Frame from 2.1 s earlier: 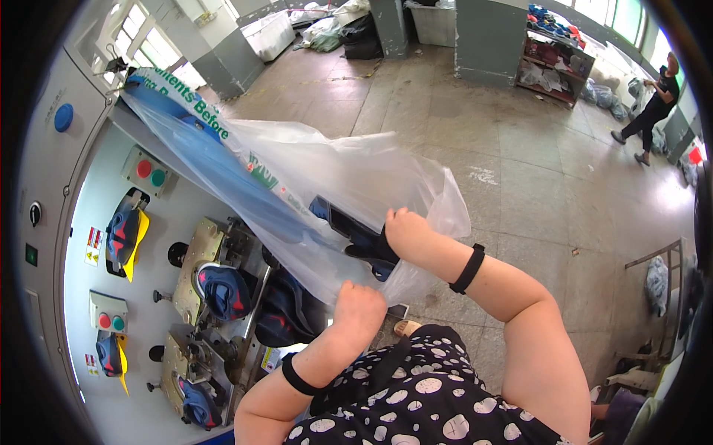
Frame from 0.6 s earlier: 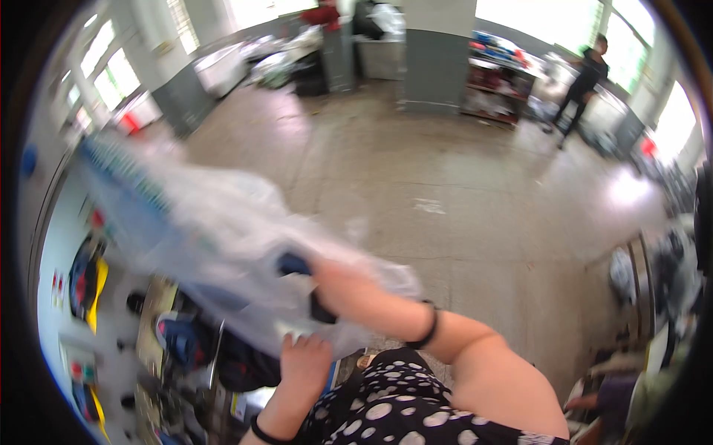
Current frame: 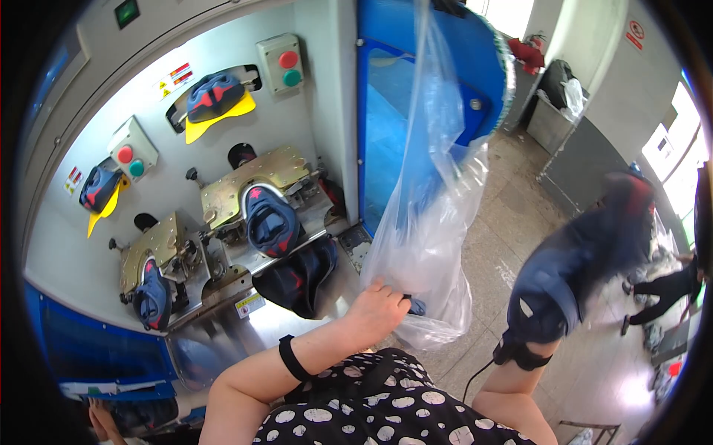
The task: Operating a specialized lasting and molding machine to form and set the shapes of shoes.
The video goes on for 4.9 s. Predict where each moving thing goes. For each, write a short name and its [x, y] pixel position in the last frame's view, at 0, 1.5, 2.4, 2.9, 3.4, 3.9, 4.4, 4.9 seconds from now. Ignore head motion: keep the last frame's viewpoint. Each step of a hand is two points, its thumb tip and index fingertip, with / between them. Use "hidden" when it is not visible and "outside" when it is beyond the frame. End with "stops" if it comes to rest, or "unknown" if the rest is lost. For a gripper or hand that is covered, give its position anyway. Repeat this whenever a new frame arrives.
clear plastic bag: [429, 239] hidden hidden [430, 267] [430, 267] [430, 267] [464, 229] [421, 220]
navy shoe upper: [568, 273] [214, 391] [216, 382] [236, 328] [238, 328] [243, 311] stops
left hand: [392, 319]/[400, 306] [215, 393]/[214, 378] [215, 388]/[214, 375] [225, 331]/[232, 332] [243, 336]/[236, 333] [237, 322]/[244, 328] [261, 340]/[259, 343] [397, 314]/[399, 306]
right hand: [606, 282]/[601, 246] [228, 326]/[229, 325] [215, 343]/[216, 339] [254, 330]/[262, 291] [260, 335]/[261, 302] [261, 334]/[260, 316] [457, 263]/[454, 259] [444, 288]/[446, 278]

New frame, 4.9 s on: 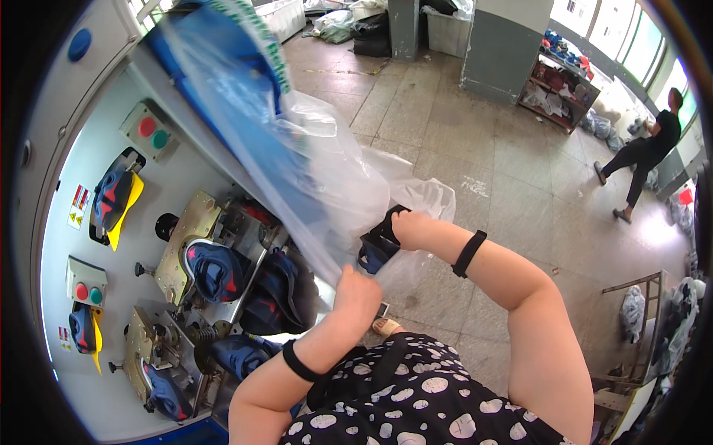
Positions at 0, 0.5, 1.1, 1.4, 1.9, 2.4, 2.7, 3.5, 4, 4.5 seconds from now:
clear plastic bag: [345, 189] [383, 177] [403, 202] [420, 169] [353, 232] stops
navy shoe upper: [381, 241] [382, 237] [384, 231] [421, 202] [585, 293] [300, 371] [325, 426] [445, 429] [444, 433] outside
navy shoe upper: [166, 392] [166, 392] [166, 392] [166, 392] [166, 392] [166, 392] [166, 392] [166, 392] [367, 414] outside
left hand: [367, 290]/[367, 280] [398, 300]/[391, 292] [280, 436]/outside [276, 400]/[257, 396] [375, 302]/[370, 266] [288, 366]/[303, 346] [358, 419]/[323, 406] [453, 428]/[454, 424] [452, 429]/[452, 428] outside
right hand: [406, 238]/[403, 227] [372, 266]/[370, 247] [400, 237]/[400, 217] [464, 206]/[474, 194] [581, 257]/[578, 252] [321, 345]/[309, 339] [341, 407]/[334, 408] [374, 405]/[373, 406] [373, 413]/[363, 410] outside/[323, 437]

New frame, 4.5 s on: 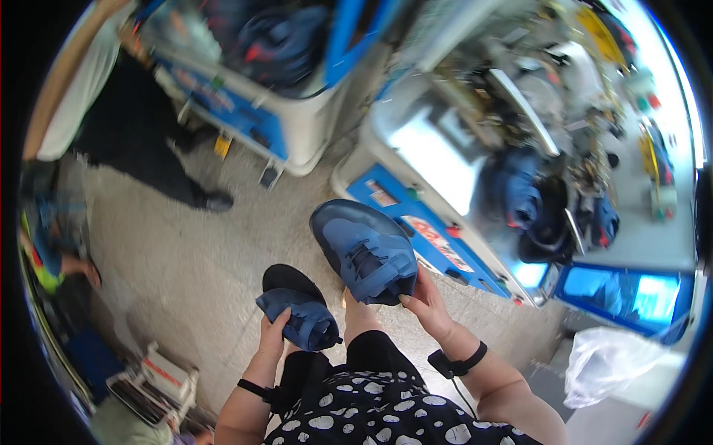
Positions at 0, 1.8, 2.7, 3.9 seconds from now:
navy shoe upper: [299, 311] [456, 162] [521, 173] [484, 163]
navy shoe upper: [365, 251] [564, 249] [630, 245] [478, 92]
navy shoe upper: [604, 221] [604, 221] [555, 214] hidden
left hand: [287, 310]/[286, 302] [437, 130]/[418, 135] [530, 252]/[519, 248] [403, 159]/[408, 135]
right hand: [398, 300]/[403, 259] [554, 270]/[586, 251] [554, 233]/[556, 227] [486, 188]/[508, 155]

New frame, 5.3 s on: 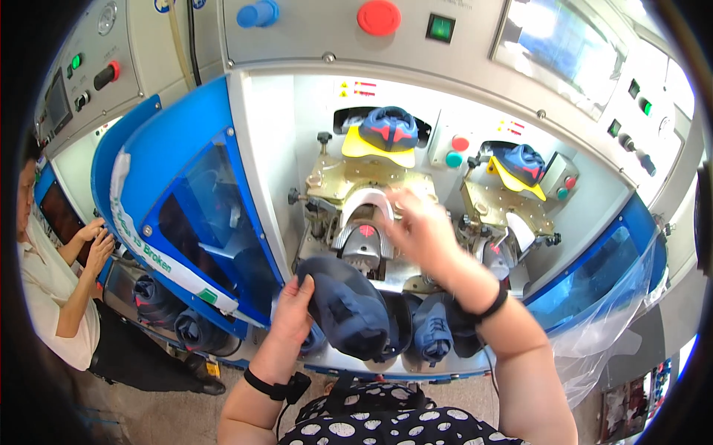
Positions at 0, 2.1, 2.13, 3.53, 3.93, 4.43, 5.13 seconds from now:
navy shoe upper: [345, 308] [349, 338] [350, 339] [366, 334] [385, 235] [441, 171] [441, 171]
navy shoe upper: [388, 128] [361, 245] [361, 246] [357, 271] stops
left hand: [310, 276]/[323, 275] [346, 270]/[358, 293] [346, 272]/[357, 295] [316, 291]/[339, 297] [290, 294]/[316, 294] [284, 318]/[302, 325] [377, 318]/[382, 330]
right hand: [383, 224]/[385, 200] [357, 277]/[371, 268] [357, 279]/[371, 269] [394, 386]/[375, 381] [406, 301]/[410, 284] [411, 167]/[429, 154] [533, 287]/[526, 292]

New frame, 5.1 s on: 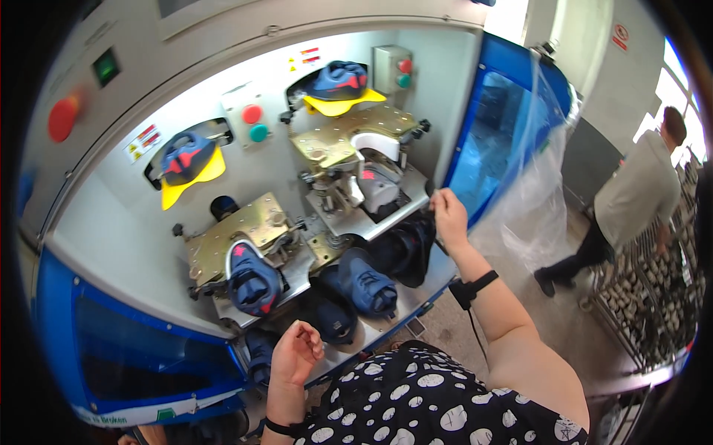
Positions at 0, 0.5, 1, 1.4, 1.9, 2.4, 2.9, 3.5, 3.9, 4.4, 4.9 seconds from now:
navy shoe upper: [339, 80] [339, 80] [339, 80] [339, 80] [339, 80] [339, 80] [339, 80] [339, 80] [341, 81] [368, 176] [412, 224]
left hand: [296, 323]/[307, 331] [397, 301]/[385, 295] [416, 313]/[410, 292] [409, 311]/[404, 288] [412, 310]/[404, 287] [415, 301]/[404, 285] [390, 315]/[384, 302] [387, 313]/[383, 301] [379, 326]/[375, 314] [379, 326]/[382, 318] [412, 256]/[420, 250]
right hand: [437, 192]/[434, 201] [452, 263]/[449, 254] [450, 297]/[441, 274] [445, 291]/[440, 282] [437, 285]/[435, 278] [441, 294]/[439, 285] [438, 303]/[439, 294] [435, 308]/[441, 301] [362, 91]/[363, 80] [385, 230]/[393, 211] [429, 263]/[435, 248]

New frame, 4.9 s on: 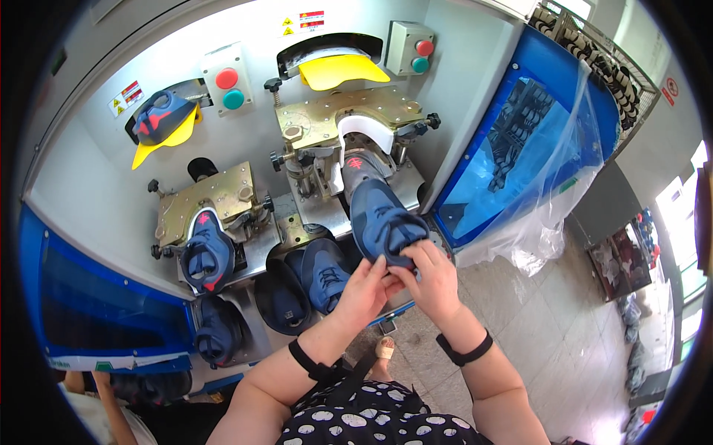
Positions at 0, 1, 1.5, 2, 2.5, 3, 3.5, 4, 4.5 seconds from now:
navy shoe upper: [387, 222] [368, 184] [368, 184] [355, 181] [355, 181] [365, 178] [368, 179] [361, 192] [361, 192]
left hand: [381, 257]/[391, 252] [354, 204]/[371, 210] [354, 205]/[367, 212] [357, 207]/[374, 216] [356, 205]/[372, 214] [353, 214]/[368, 227] [352, 221]/[371, 227] [280, 301]/[282, 307] [292, 317]/[295, 320]
right hand: [397, 269]/[407, 255] [375, 210]/[380, 205] [375, 196]/[384, 179] [363, 202]/[362, 179] [360, 202]/[360, 178] [357, 208]/[358, 180] [359, 213]/[358, 183] [356, 245]/[346, 227] [363, 315]/[359, 299]

